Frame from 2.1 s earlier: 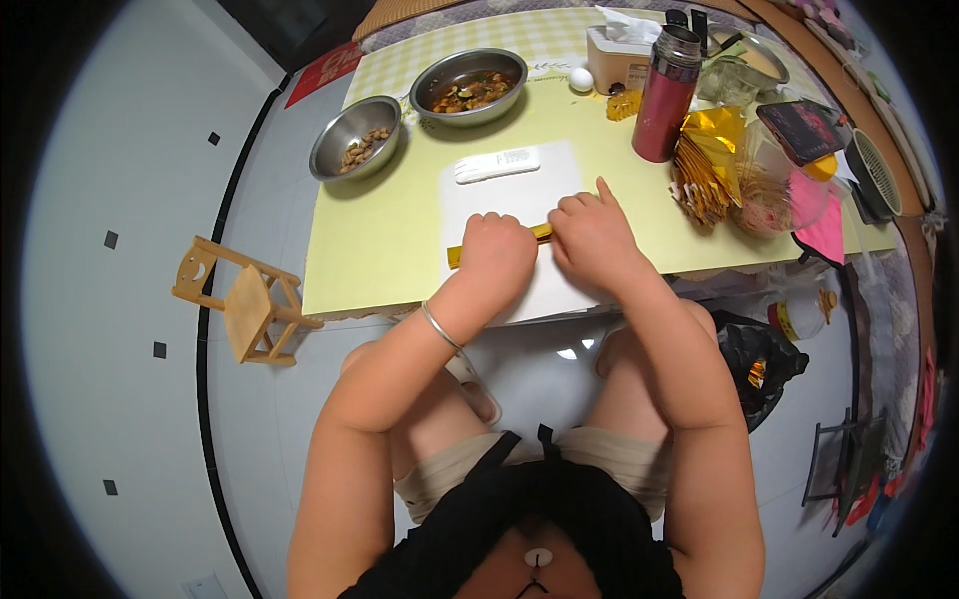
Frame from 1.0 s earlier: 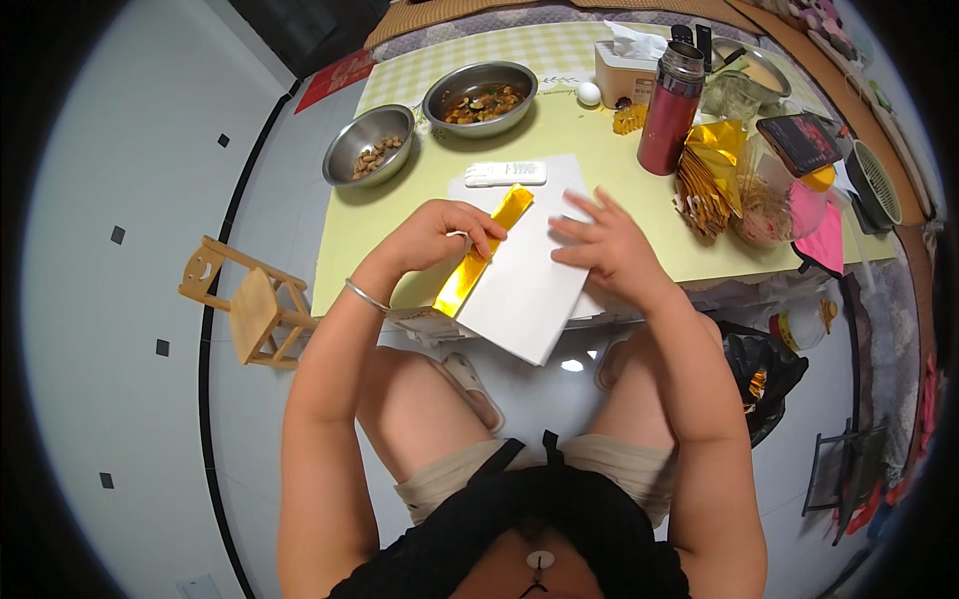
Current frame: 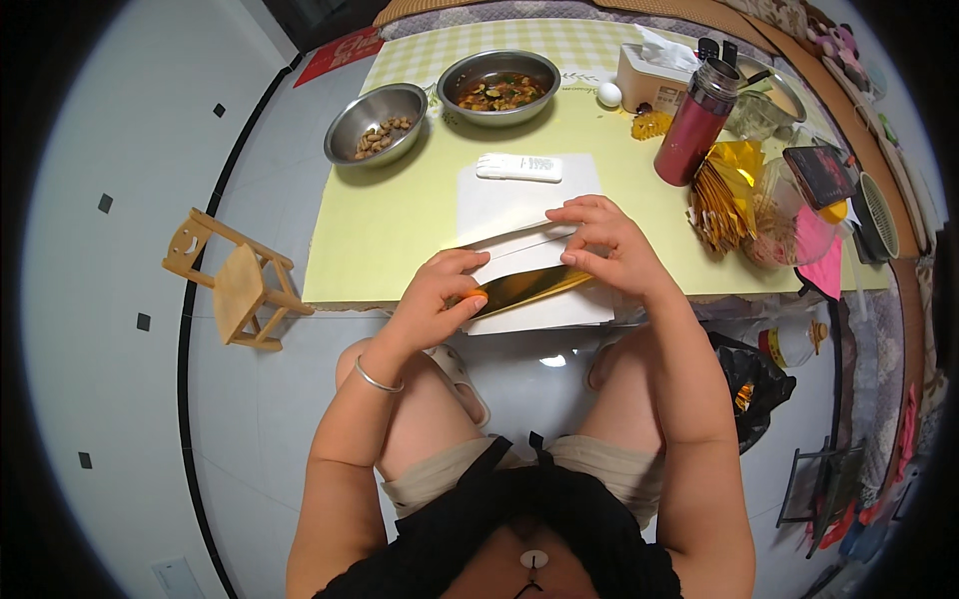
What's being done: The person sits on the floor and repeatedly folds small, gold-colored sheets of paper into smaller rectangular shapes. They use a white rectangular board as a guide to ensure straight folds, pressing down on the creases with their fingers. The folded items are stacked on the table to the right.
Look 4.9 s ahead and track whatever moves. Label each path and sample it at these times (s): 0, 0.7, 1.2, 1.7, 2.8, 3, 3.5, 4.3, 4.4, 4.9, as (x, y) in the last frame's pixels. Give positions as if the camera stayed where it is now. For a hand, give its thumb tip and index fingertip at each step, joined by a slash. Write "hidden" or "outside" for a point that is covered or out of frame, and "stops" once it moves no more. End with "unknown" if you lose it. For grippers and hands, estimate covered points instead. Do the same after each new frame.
gold foil paper sheet: (524, 267) (512, 255) (504, 248) (506, 247) (498, 241) (500, 228) (506, 227) (498, 220) (499, 220) (497, 230)
left hand: (478, 296)/(477, 296) (467, 269)/(457, 269) (489, 284)/(475, 236) unknown
right hand: (566, 256)/(570, 252) (553, 235)/(562, 233) (534, 225)/(551, 224) (533, 222)/(548, 221) (548, 289)/(549, 241) (547, 285)/(547, 263) (542, 233)/(555, 231) (517, 306)/(523, 232) (517, 308)/(525, 234) (520, 329)/(500, 273)

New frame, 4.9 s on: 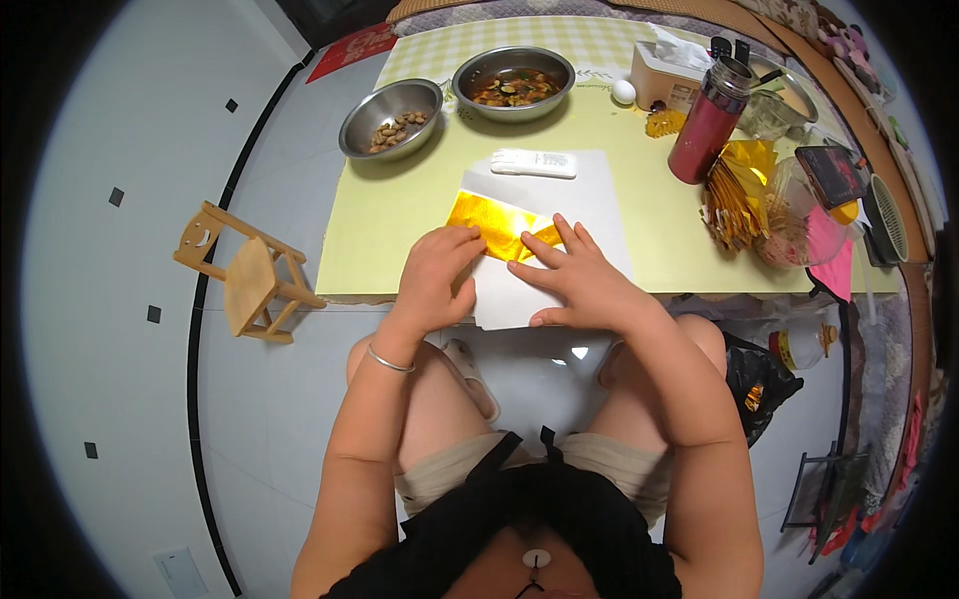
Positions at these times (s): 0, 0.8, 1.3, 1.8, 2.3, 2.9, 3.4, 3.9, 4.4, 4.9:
gold foil paper sheet: (512, 225) (525, 247) (523, 244) (526, 251) (519, 255) (524, 253) (547, 259) stops
left hand: (464, 280)/(481, 242) (488, 295)/(496, 270) (487, 272)/(488, 263) (499, 269)/(498, 243) (498, 254)/(493, 226) (511, 279)/(502, 268) (515, 259)/(518, 230) (509, 298)/(494, 257) (508, 309)/(536, 278) (525, 314)/(522, 268)
right hand: (534, 323)/(514, 268) (549, 284)/(557, 270) (542, 280)/(550, 266) (532, 281)/(546, 276) (537, 277)/(533, 245) (542, 268)/(531, 232) (584, 236)/(561, 207) (568, 264)/(571, 216) (562, 274)/(571, 215) (564, 291)/(568, 220)

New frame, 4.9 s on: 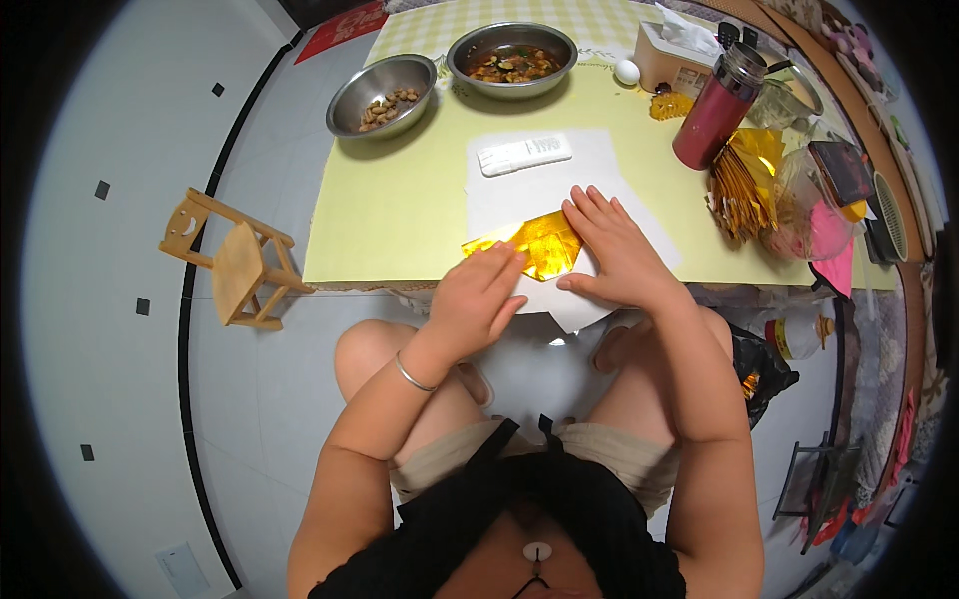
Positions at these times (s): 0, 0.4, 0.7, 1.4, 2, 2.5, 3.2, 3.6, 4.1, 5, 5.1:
gold foil paper sheet: (542, 244) (529, 241) (523, 202) (517, 193) (543, 209) (727, 140) (743, 142) (755, 148) stops
gold foil paper sheet: (574, 292) (574, 292) (574, 292) (574, 292) (574, 292) (574, 292) (574, 292) (665, 305) (602, 276) (536, 212) (533, 210)
left hand: (523, 300)/(520, 252) (481, 252)/(484, 235) (470, 226)/(467, 220) (450, 219)/(448, 213) (482, 236)/(480, 231) (700, 169)/(694, 173) (733, 154)/(728, 143) (727, 160)/(737, 143) (543, 346)/(556, 260) (478, 233)/(462, 247) (479, 235)/(462, 248)
right hand: (563, 275)/(569, 201) (570, 251)/(570, 215) (580, 215)/(579, 200) (593, 200)/(593, 196) (611, 210)/(607, 213) (600, 249)/(603, 264) (592, 241)/(600, 264) (586, 238)/(583, 226) (600, 303)/(575, 249) (590, 208)/(604, 214) (589, 211)/(607, 217)

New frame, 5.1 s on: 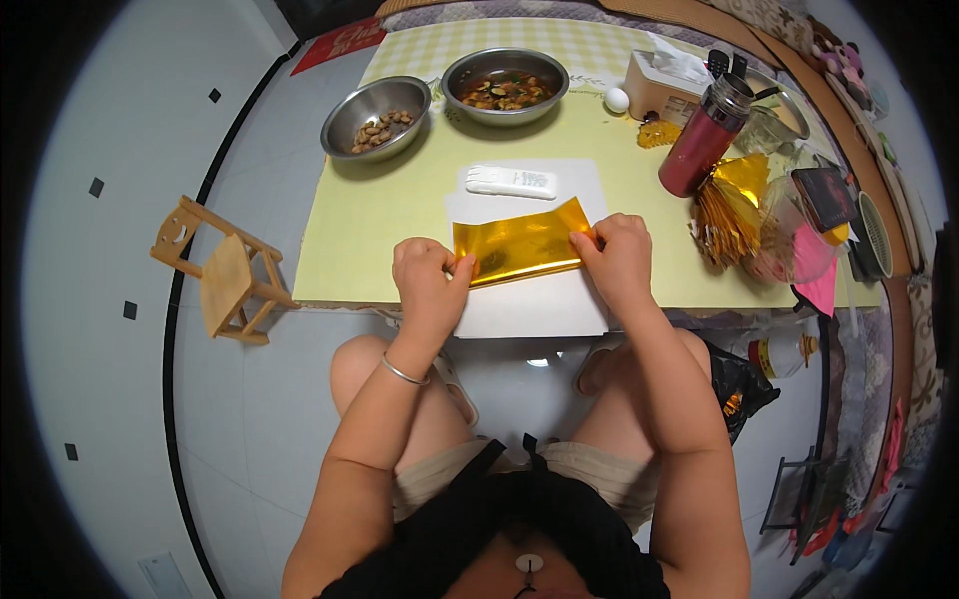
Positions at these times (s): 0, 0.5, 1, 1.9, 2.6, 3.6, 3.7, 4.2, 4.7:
gold foil paper sheet: (521, 244) (522, 245) (523, 248) (519, 247) (522, 258) (535, 261) (524, 264) stops
left hand: (468, 260)/(450, 273) (486, 272)/(500, 251) (497, 334)/(487, 270) (457, 251)/(454, 247) (457, 262)/(453, 271) (499, 287)/(527, 268) (495, 286)/(525, 266) (478, 305)/(490, 264) (480, 298)/(471, 301)
right hand: (575, 239)/(593, 244) (574, 246)/(591, 239) (566, 296)/(587, 235) (582, 229)/(584, 211) (588, 234)/(589, 247) (584, 255)/(586, 228) (541, 293)/(535, 251) (577, 274)/(573, 247) (575, 271)/(570, 249)

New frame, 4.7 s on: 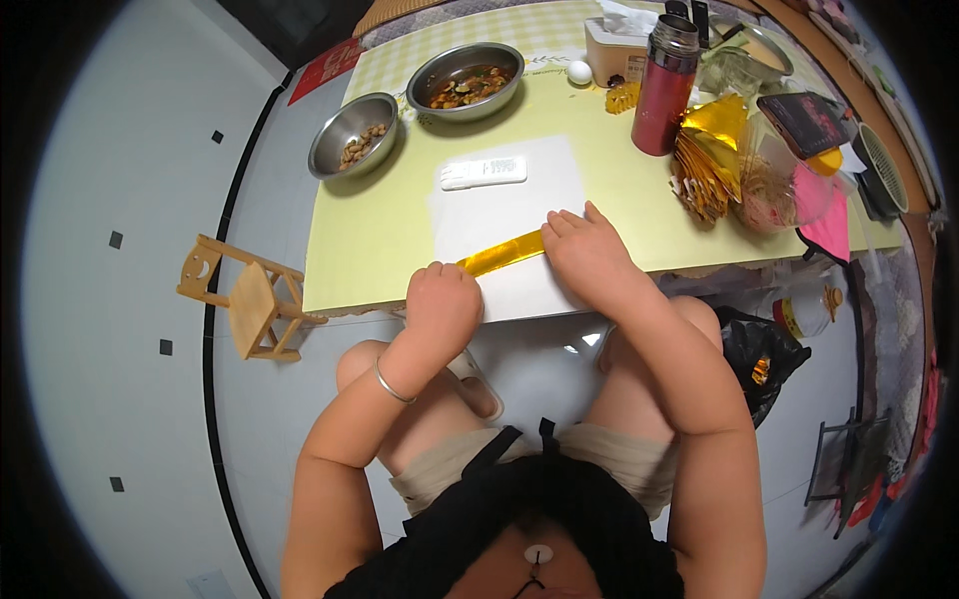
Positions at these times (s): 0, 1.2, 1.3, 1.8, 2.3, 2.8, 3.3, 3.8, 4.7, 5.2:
gold foil paper sheet: (506, 252) (528, 233) (529, 218) (515, 227) (507, 250) (494, 259) (498, 254) (495, 252) (494, 254) (491, 241)
left hand: (471, 286)/(462, 290) (492, 253)/(488, 257) (492, 228)/(490, 230) (477, 202)/(495, 189) (515, 335)/(505, 254) (469, 315)/(465, 308) (457, 266)/(448, 271) (521, 324)/(499, 258) (496, 350)/(474, 271) (500, 296)/(490, 261)
right hand: (560, 247)/(553, 227) (559, 229)/(565, 231) (555, 222)/(557, 206) (568, 205)/(587, 129) (562, 279)/(543, 253) (549, 295)/(552, 287) (539, 236)/(553, 232) (543, 229)/(557, 229) (543, 293)/(542, 231) (552, 264)/(548, 245)

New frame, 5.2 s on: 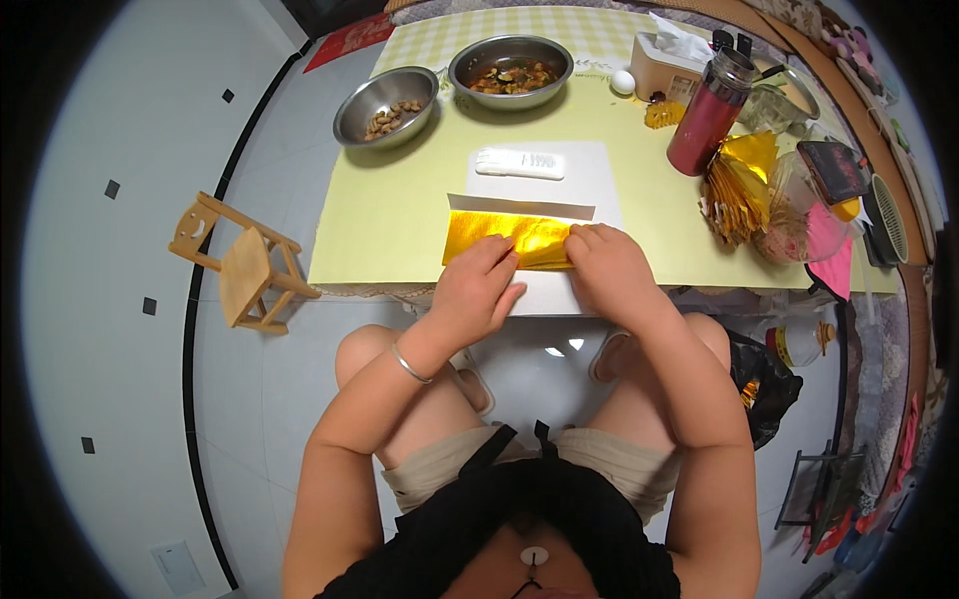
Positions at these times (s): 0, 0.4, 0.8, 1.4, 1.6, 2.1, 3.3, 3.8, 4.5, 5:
gold foil paper sheet: (520, 235) (523, 227) (520, 229) (517, 236) (513, 246) (520, 253) (517, 257) (538, 259) (535, 264) (530, 264)
left hand: (524, 292)/(518, 255) (535, 254)/(524, 263) (533, 252)/(521, 261) (501, 272)/(495, 257) (479, 291)/(484, 265) (493, 264)/(490, 251) (500, 277)/(493, 264) (506, 262)/(496, 216) (509, 303)/(523, 258) (497, 294)/(497, 249)
right hand: (577, 266)/(576, 247) (562, 234)/(574, 227) (556, 254)/(553, 215) (543, 314)/(523, 256) (553, 319)/(528, 273) (530, 284)/(547, 274) (520, 279)/(515, 245) (573, 224)/(554, 178) (558, 271)/(545, 228) (564, 282)/(555, 226)

